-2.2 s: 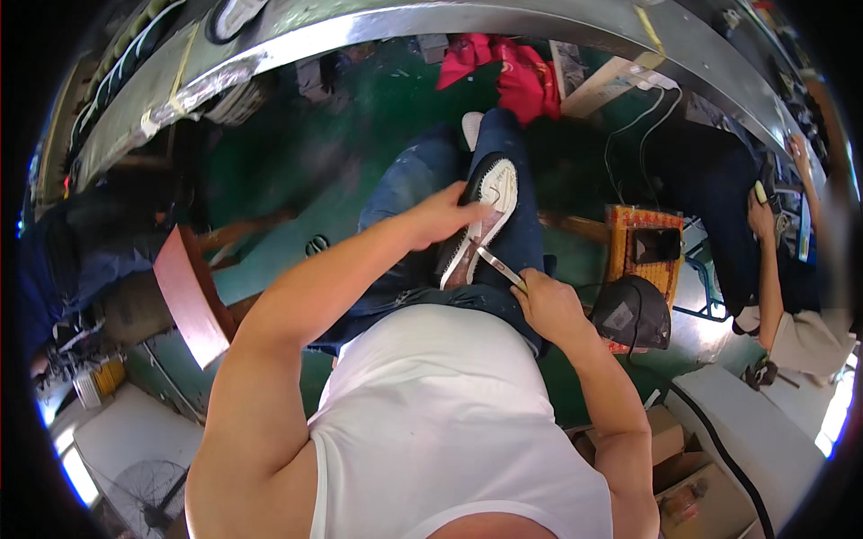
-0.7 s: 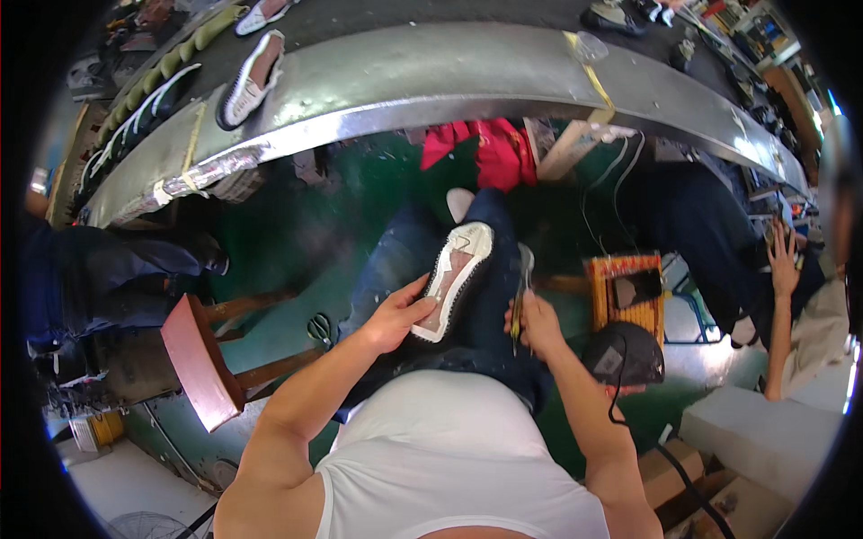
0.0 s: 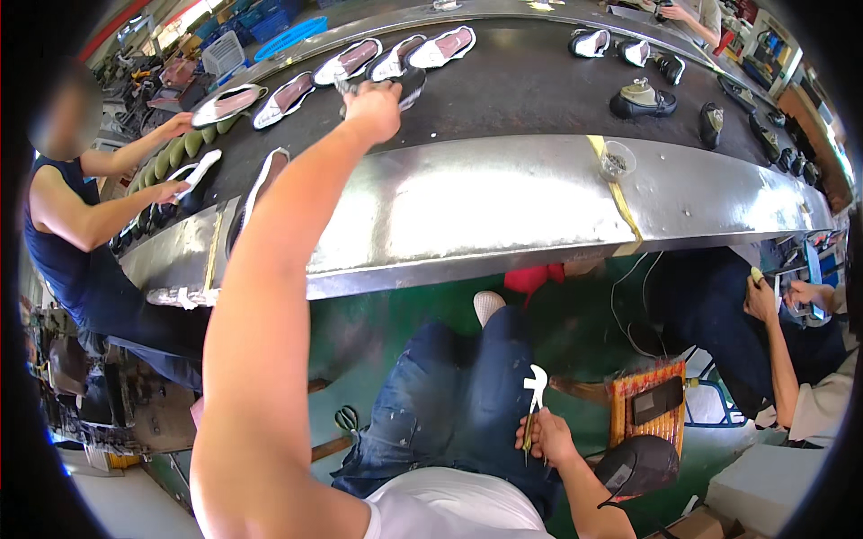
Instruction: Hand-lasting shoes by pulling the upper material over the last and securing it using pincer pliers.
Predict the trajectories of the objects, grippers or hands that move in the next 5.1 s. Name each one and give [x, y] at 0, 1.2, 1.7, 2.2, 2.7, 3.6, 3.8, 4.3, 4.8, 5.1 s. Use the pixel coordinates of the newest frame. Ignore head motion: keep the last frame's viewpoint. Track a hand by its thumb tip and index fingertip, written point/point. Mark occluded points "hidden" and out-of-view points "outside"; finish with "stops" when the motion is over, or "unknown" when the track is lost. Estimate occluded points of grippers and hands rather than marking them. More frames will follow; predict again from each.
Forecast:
metal lasting pincer pliers: [535, 402] [536, 394] [490, 435] [479, 423] [475, 395] [475, 402] [509, 424] [499, 436] [484, 435] [499, 405]
black shoe on a last: [391, 90] [375, 131] stops
black shoe on a last: [262, 193] [373, 388] [454, 424] [456, 422] [453, 410] [449, 411] [460, 407] [491, 403] [483, 390] [482, 394]
left hand: [396, 108]/[393, 93] [356, 376]/[358, 307] [445, 399]/[447, 361] [446, 395]/[449, 360] [436, 375]/[442, 352] [431, 391]/[428, 360] [438, 430]/[440, 386] [482, 452]/[457, 401] [442, 388]/[455, 391] [452, 396]/[451, 381]
right hand: [544, 406]/[524, 422] [541, 401]/[526, 413] [489, 469]/[485, 456] [480, 451]/[469, 443] [474, 412]/[480, 403] [480, 426]/[488, 432] [512, 454]/[515, 448] [523, 456]/[521, 428] [486, 455]/[496, 444] [514, 428]/[519, 404]

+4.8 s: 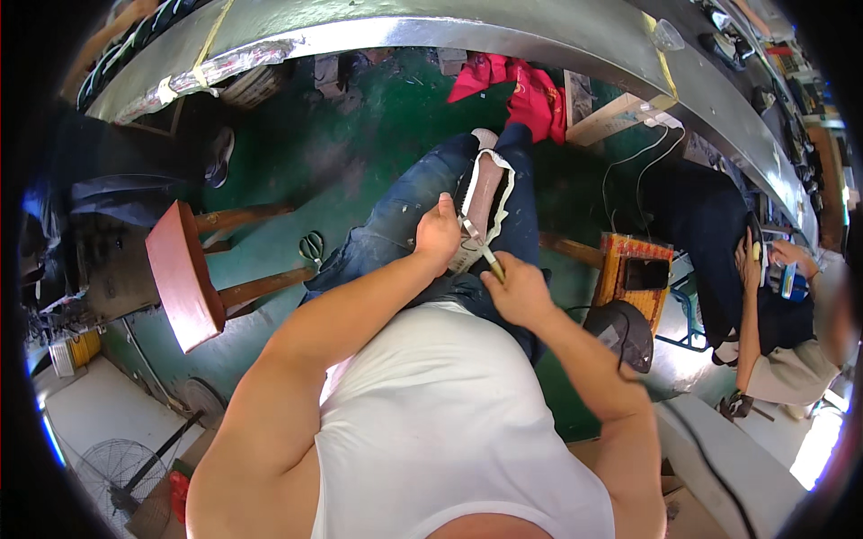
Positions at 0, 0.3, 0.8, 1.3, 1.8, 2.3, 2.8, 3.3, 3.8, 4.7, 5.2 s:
metal lasting pincer pliers: [484, 251] [506, 218] [520, 188] [501, 201] [513, 235] [553, 246] [512, 251] [507, 249] [513, 243] [500, 248] [517, 203]
black shoe on a last: [481, 209] [483, 210] [479, 211] [480, 219] [484, 210] [487, 203] [474, 229] [481, 231] stops
left hand: [444, 192]/[450, 206] [455, 200]/[451, 190] [474, 218]/[476, 184] [458, 234]/[442, 216] [461, 265]/[448, 198] [529, 151]/[513, 123] [458, 219]/[469, 197] [472, 210]/[463, 213] [484, 219]/[469, 226] [492, 199]/[485, 196] [507, 207]/[468, 191]
right hand: [485, 273]/[494, 265] [518, 247]/[527, 222] [521, 216]/[529, 218] [510, 226]/[513, 245] [518, 256]/[514, 272] [544, 267]/[534, 267] [514, 282]/[516, 277] [513, 271]/[501, 270] [521, 276]/[522, 279] [495, 265]/[484, 273] [527, 215]/[531, 237]

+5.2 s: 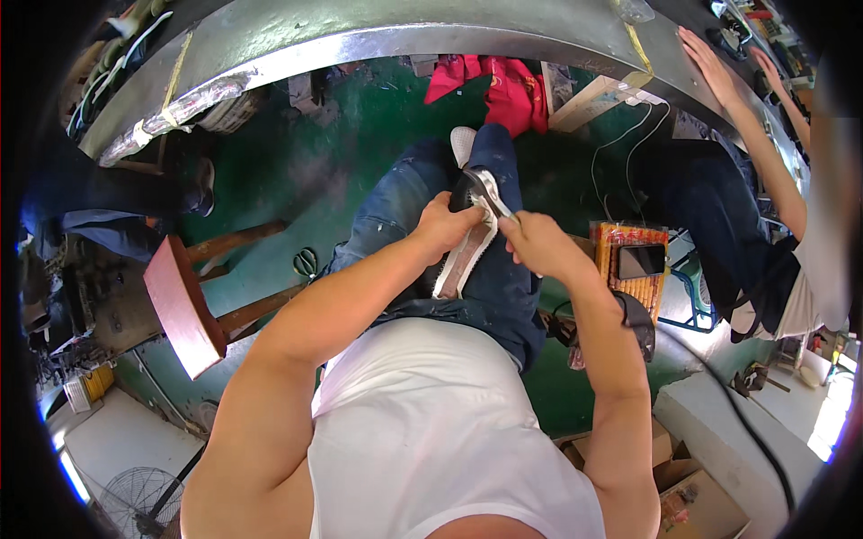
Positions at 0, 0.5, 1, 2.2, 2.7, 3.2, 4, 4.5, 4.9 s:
metal lasting pincer pliers: [495, 205] [504, 257] [497, 264] [525, 210] [524, 238] [522, 219] [544, 195] [534, 200] [521, 199]
black shoe on a last: [465, 234] [458, 233] [468, 236] [467, 228] [430, 201] outside outside stops
left hand: [486, 210]/[447, 195] [483, 215]/[458, 202] [467, 254]/[456, 198] [453, 287]/[428, 213] [439, 157]/[438, 157] outside outside outside outside
right hand: [506, 217]/[514, 239] [520, 289]/[524, 281] [518, 278]/[522, 266] [518, 225]/[511, 240] [530, 243]/[510, 259] [531, 225]/[512, 246] [554, 197]/[531, 222] [545, 189]/[524, 219] [534, 203]/[510, 230]

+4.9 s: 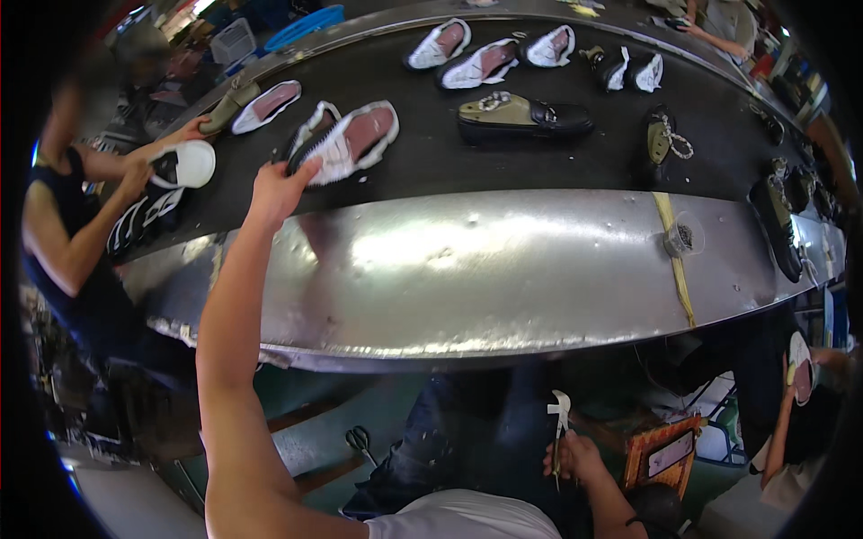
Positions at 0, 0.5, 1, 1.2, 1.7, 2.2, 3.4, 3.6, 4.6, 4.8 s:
metal lasting pincer pliers: [560, 424] [550, 444] [551, 447] [553, 460] [515, 498] [505, 501] [502, 452] [510, 465] [505, 484] [504, 483]
black shoe on a last: [351, 143] [292, 327] [315, 376] [422, 504] [473, 509] [474, 501] [475, 483] [477, 479] [499, 474] [505, 457]
black shoe on a last: [309, 136] [242, 258] [252, 274] stops
left hand: [317, 162]/[299, 179] [302, 306]/[257, 249] [341, 286]/[354, 253] [424, 460]/[436, 394] [479, 474]/[484, 437] [478, 461]/[480, 432] [473, 441]/[477, 415] [472, 454]/[472, 428] [471, 456]/[484, 444] [470, 444]/[473, 433]
right hand: [571, 429]/[549, 451] [558, 450]/[536, 466] [537, 466]/[535, 463] [538, 485]/[538, 472] [513, 528]/[506, 513] [507, 525]/[498, 519] [508, 480]/[509, 472] [516, 492]/[521, 493] [525, 509]/[535, 500] [512, 506]/[520, 494]

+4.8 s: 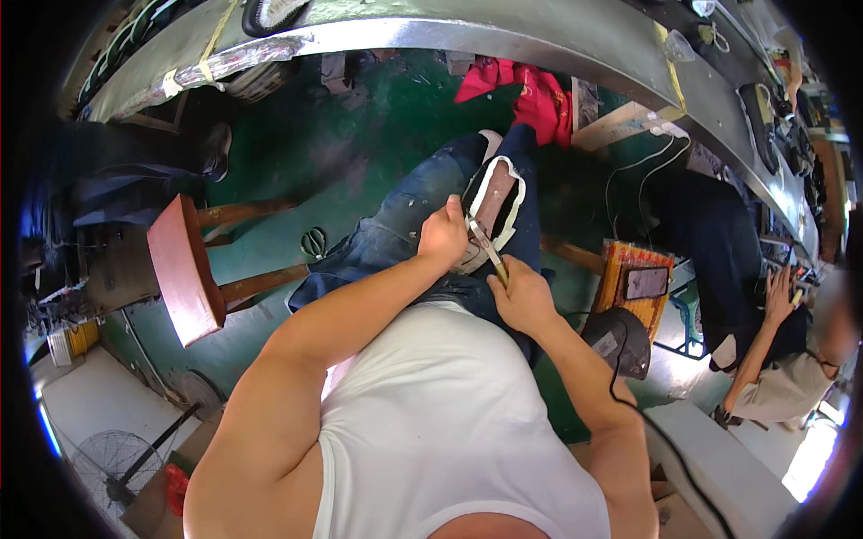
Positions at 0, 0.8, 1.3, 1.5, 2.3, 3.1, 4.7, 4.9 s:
metal lasting pincer pliers: [487, 247] [507, 194] [510, 228] [542, 247] [521, 259] [525, 237] [535, 239] [519, 204]
black shoe on a last: [491, 213] [488, 221] [492, 217] [500, 214] [485, 232] [494, 238] [484, 234] [484, 237]
left hand: [453, 198]/[453, 200] [491, 240]/[497, 193] [469, 265]/[455, 206] [465, 269]/[470, 202] [476, 222]/[474, 202] [485, 231]/[479, 228] [500, 204]/[477, 194] [503, 210]/[477, 197]
right hand: [493, 277]/[502, 267] [519, 211]/[521, 219] [518, 253]/[513, 270] [543, 262]/[524, 266] [521, 293]/[521, 291] [540, 277]/[539, 277] [533, 260]/[518, 269] [527, 219]/[537, 244]

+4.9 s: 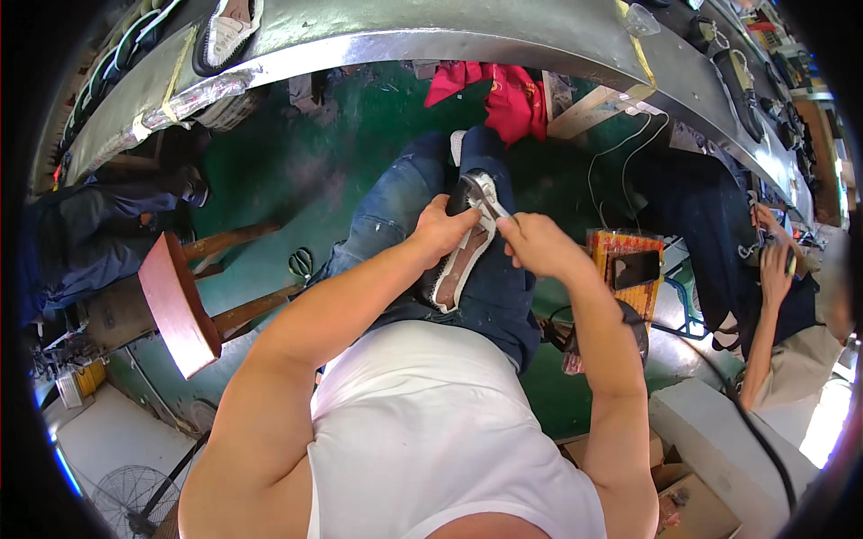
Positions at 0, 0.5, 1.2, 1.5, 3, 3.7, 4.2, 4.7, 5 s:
metal lasting pincer pliers: [492, 206] [530, 244] [479, 268] [489, 277] [519, 265] [508, 256] [512, 250] stops
black shoe on a last: [461, 243] [457, 240] [457, 242] [464, 243] [427, 197] outside stops
black shoe on a last: [228, 34] [228, 34] [228, 34] [228, 34] [228, 34] [228, 34] [230, 37] [290, 94] [441, 239]
left hand: [477, 213]/[451, 202] [473, 210]/[451, 202] [476, 213]/[457, 205] [469, 242]/[453, 201] [399, 233]/[413, 181] outside outside/[232, 5] [244, 28]/[276, 22] [430, 190]/[420, 172]
right hand: [501, 221]/[515, 245] [524, 266]/[516, 282] [490, 294]/[505, 286] [498, 301]/[513, 299] [523, 278]/[507, 289] [517, 263]/[497, 282] [521, 256]/[502, 278] [521, 251]/[502, 270] [517, 254]/[499, 271]

